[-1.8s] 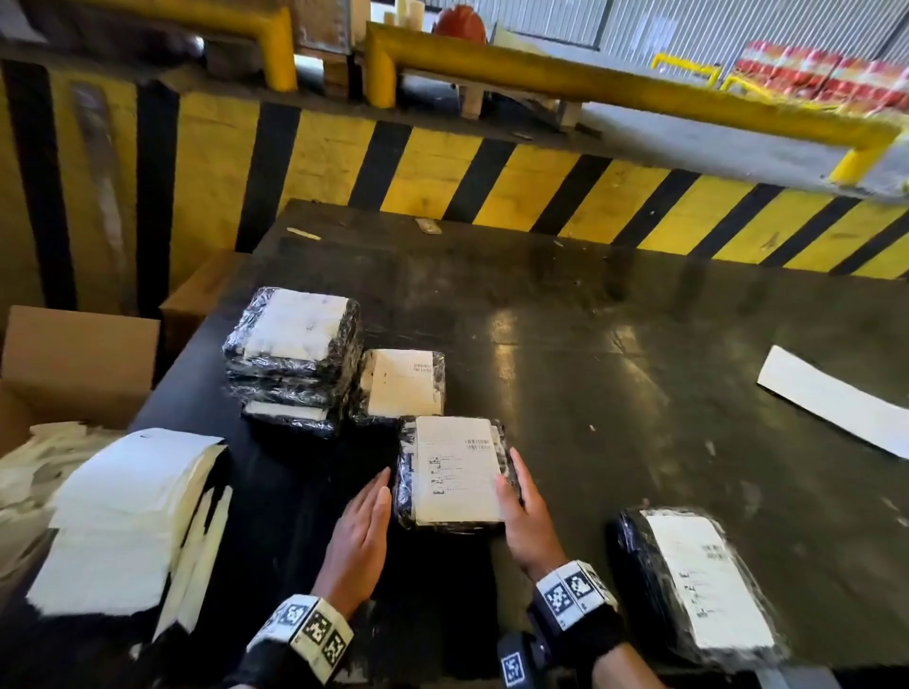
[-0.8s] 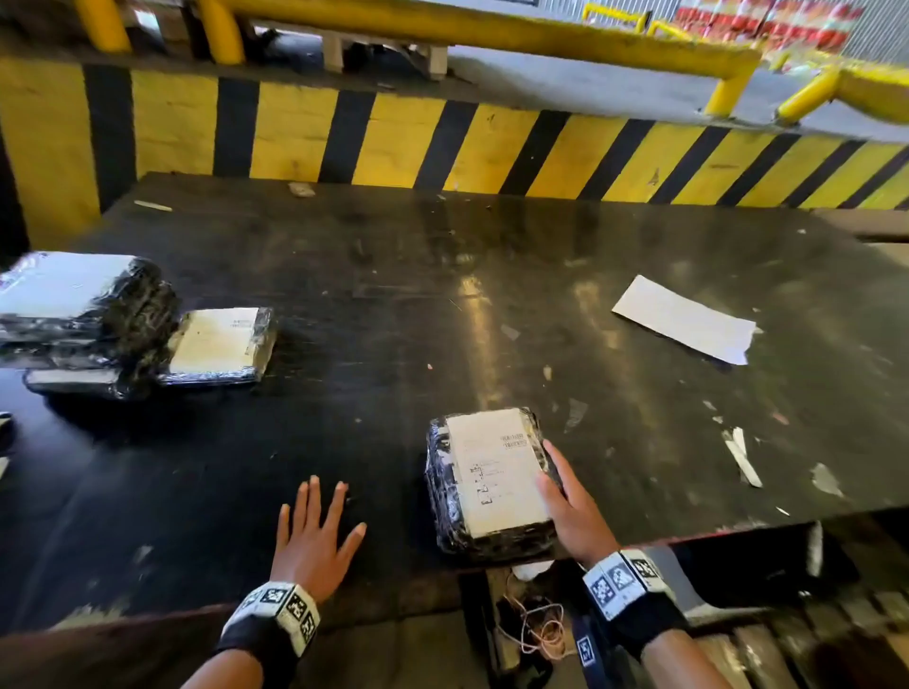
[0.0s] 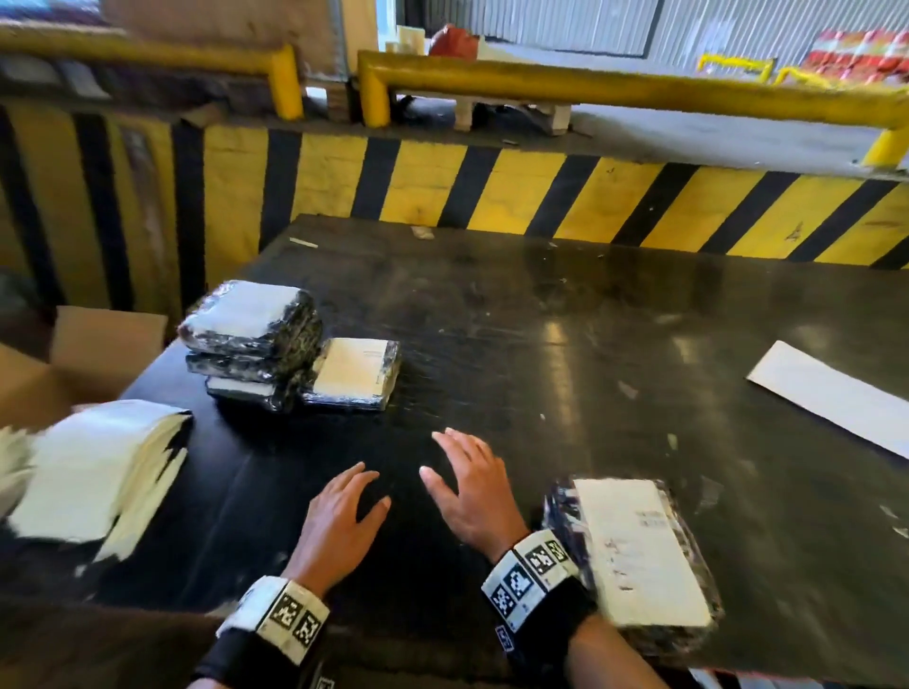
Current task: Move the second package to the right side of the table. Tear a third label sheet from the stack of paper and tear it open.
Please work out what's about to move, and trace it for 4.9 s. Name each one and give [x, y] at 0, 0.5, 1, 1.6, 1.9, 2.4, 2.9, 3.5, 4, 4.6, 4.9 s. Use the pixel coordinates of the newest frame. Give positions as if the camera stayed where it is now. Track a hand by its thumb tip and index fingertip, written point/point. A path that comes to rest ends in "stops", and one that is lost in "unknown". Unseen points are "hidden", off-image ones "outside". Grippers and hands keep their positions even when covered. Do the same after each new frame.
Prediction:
white printed label sheet: [114, 433] [114, 433] [110, 430] [63, 373] [79, 355] [94, 354] [76, 392] [86, 395] [64, 393] [140, 407] [277, 409]
curled white backing paper strip: hidden hidden hidden hidden hidden hidden hidden [182, 398] [194, 453] [198, 483] [198, 483]
left hand: [387, 499]/[378, 469] [63, 446]/[73, 444] [75, 438]/[60, 438] [6, 363]/[32, 379] [32, 354]/[47, 364] [48, 354]/[61, 360] [52, 361]/[74, 367] [45, 381]/[59, 387] [28, 373]/[35, 374] [113, 403]/[113, 405] [261, 417]/[265, 415]
right hand: [422, 466]/[431, 430] [161, 434]/[177, 423] [124, 439]/[137, 436] [102, 384]/[101, 410] [105, 377]/[99, 382] [113, 372]/[109, 373] [90, 373]/[83, 380] [196, 382]/[199, 390] [188, 424]/[180, 433] [204, 417]/[192, 443] [294, 408]/[292, 417]

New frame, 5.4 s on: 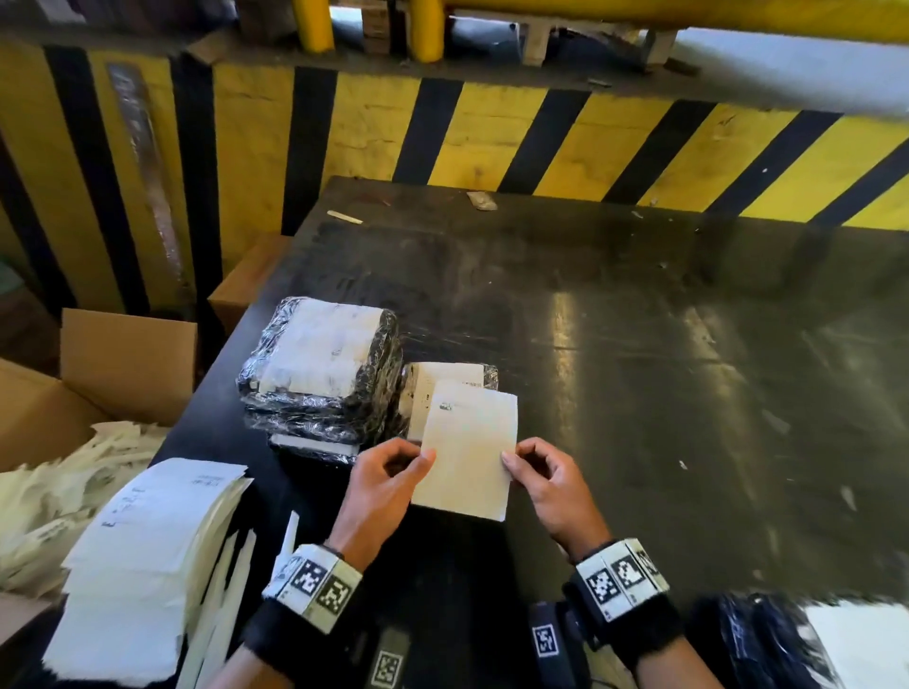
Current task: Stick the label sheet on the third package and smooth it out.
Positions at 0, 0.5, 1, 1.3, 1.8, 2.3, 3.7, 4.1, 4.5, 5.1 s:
black plastic-wrapped package: [443, 384] [439, 406] [452, 513] stops
white printed label sheet: [467, 450] [470, 438] [468, 540] [458, 524] [453, 517] [453, 520] [446, 525] stops
left hand: [433, 450]/[432, 463] [426, 451]/[425, 459] [427, 564]/[416, 580] [415, 537]/[412, 553] [415, 527]/[415, 545] [415, 528]/[415, 546] [439, 575]/[403, 497] [429, 569]/[397, 502] [430, 573]/[402, 502] [424, 571]/[394, 501]
right hand: [503, 454]/[506, 467] [496, 450]/[498, 457] [504, 545]/[510, 560] [491, 528]/[495, 546] [490, 513]/[489, 531] [489, 517]/[488, 537] [439, 538]/[459, 476] [425, 488]/[439, 448] [398, 504]/[415, 460] [456, 537]/[484, 481]

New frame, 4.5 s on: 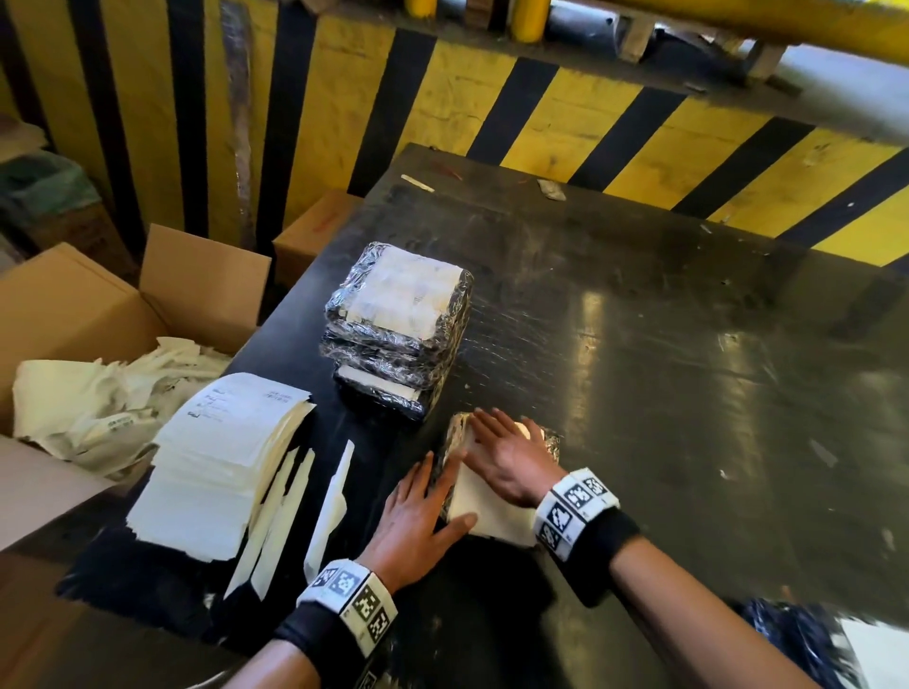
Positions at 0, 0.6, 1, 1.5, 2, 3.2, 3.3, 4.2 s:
left hand: [477, 516]/[456, 450] [470, 515]/[448, 448] [467, 513]/[449, 446] [469, 512]/[453, 446] [477, 569]/[508, 527] [498, 495]/[511, 456] [481, 492]/[496, 451] [465, 495]/[443, 430]
right hand: [459, 448]/[470, 415] [509, 487]/[534, 447] [514, 534]/[532, 490] [503, 583]/[521, 535] [535, 501]/[545, 463] [520, 494]/[533, 459] stops

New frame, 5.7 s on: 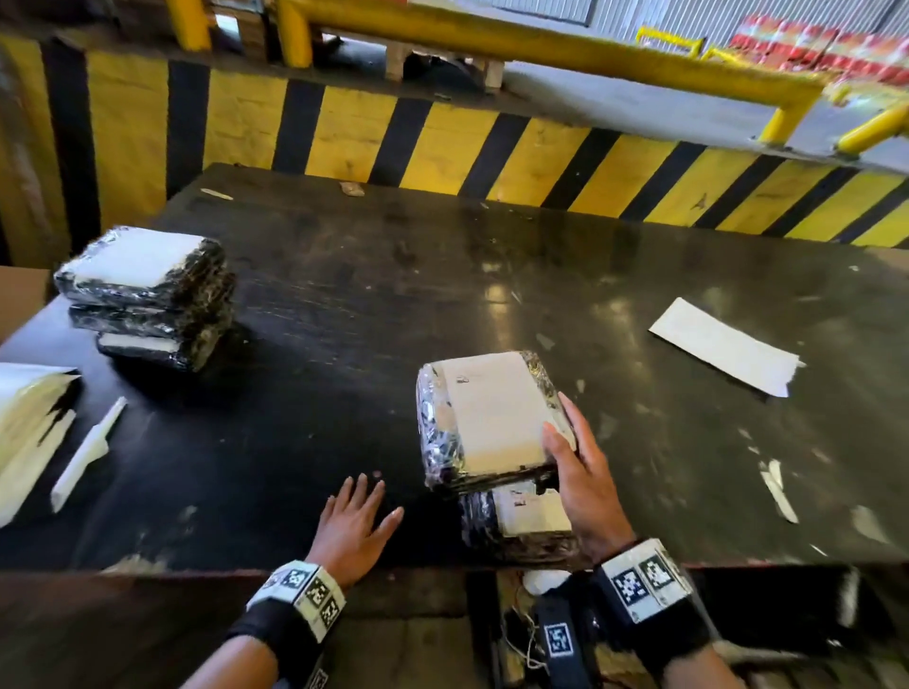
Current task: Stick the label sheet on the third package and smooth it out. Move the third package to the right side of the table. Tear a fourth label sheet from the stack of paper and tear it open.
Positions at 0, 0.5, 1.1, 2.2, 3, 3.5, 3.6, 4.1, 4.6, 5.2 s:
black plastic-wrapped package: [493, 418] [521, 453] [512, 476] stops
white printed label sheet: [498, 413] [550, 454] [550, 456] hidden hidden hidden hidden hidden hidden hidden
white printed label sheet: [28, 384] [28, 384] [28, 384] [28, 384] outside outside outside outside outside outside
left hand: [397, 506]/[379, 474] [403, 539]/[382, 490] [393, 535]/[378, 493] outside outside outside outside outside outside outside
right hand: [544, 425]/[554, 393] [588, 470]/[600, 438] [564, 464]/[580, 427] outside/[11, 402] [9, 390]/[15, 393] outside outside outside outside outside

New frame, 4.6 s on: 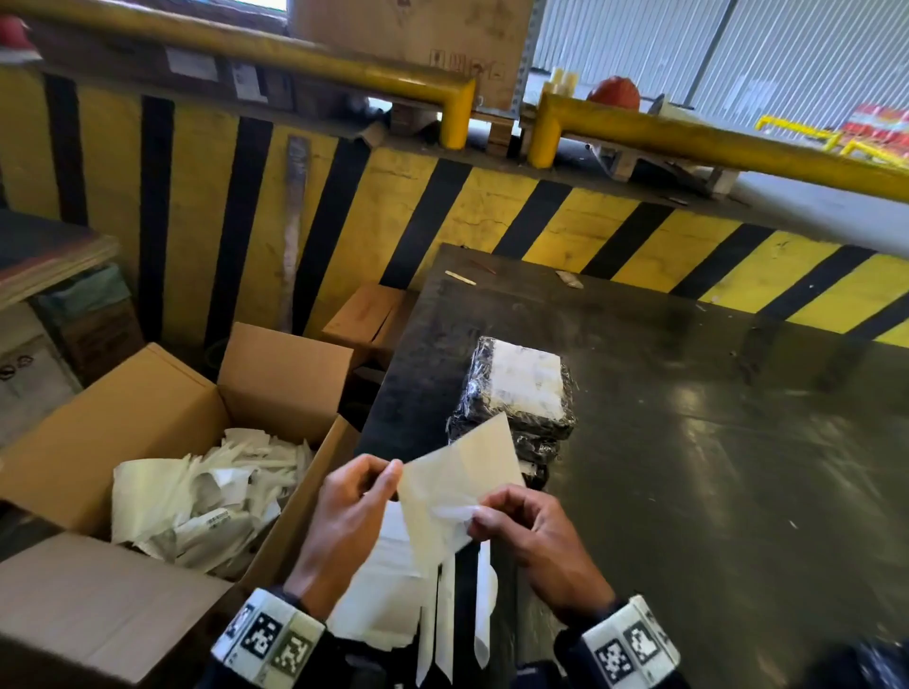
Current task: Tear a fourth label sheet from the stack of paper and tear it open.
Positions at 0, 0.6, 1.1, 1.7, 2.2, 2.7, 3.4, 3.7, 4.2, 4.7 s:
white printed label sheet: [457, 486] [469, 511] [398, 490] [397, 470] [437, 487] [436, 485] [420, 486] [455, 510] [452, 529] [453, 537]
curled white backing paper strip: [457, 520] [507, 495] [513, 480] [530, 507] [466, 547] [469, 545] [474, 541] stops
left hand: [400, 466]/[408, 480] [414, 465]/[424, 479] [336, 459]/[350, 472] [328, 444]/[341, 451] [364, 465]/[377, 473] [367, 463]/[382, 475] [373, 460]/[383, 460] [374, 446]/[392, 454] [452, 500]/[455, 489] [456, 511]/[464, 498]
right hand: [475, 512]/[472, 522] [538, 505]/[535, 517] [570, 483]/[568, 488] [532, 508]/[529, 521] [477, 539]/[491, 552] [414, 551]/[429, 536] [448, 523]/[439, 532] [469, 505]/[461, 517] [471, 508]/[457, 513] [466, 516]/[458, 516]

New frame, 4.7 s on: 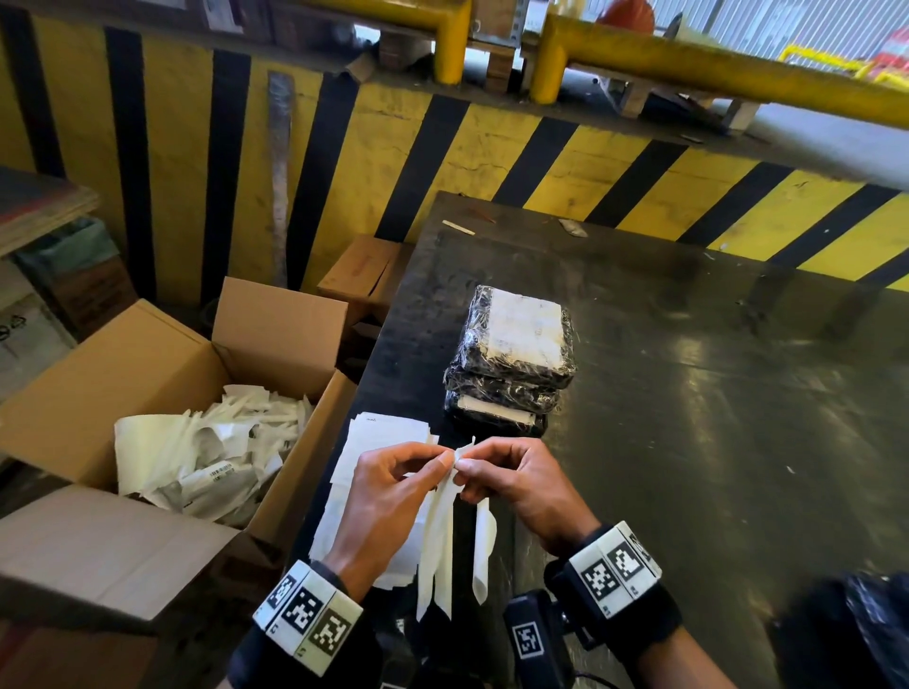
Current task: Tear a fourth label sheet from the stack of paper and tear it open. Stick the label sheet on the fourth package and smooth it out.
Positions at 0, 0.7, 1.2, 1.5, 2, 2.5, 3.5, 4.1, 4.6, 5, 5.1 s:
white printed label sheet: [447, 483] [427, 431] [405, 414] [443, 438] [563, 485] [560, 390] [529, 314] [528, 319] [527, 319] stops
curled white backing paper strip: hidden [499, 443] [509, 511] [494, 536] [495, 523] stops
left hand: [450, 458]/[457, 445] [372, 409]/[389, 418] [343, 387]/[359, 393] [413, 402]/[422, 411] [568, 486]/[568, 484] [513, 414]/[511, 411] [498, 306]/[494, 301] [497, 317]/[496, 312] [500, 325]/[493, 312] [497, 336]/[489, 324] [495, 339]/[487, 326]
right hand: [461, 463]/[453, 463] [533, 457]/[529, 465] [521, 498]/[522, 510] [490, 506]/[511, 519] [552, 443]/[558, 481] [607, 407]/[598, 407] [559, 330]/[554, 333] [559, 341]/[553, 355] [556, 342]/[562, 354] [543, 353]/[564, 364] [544, 367]/[563, 365]

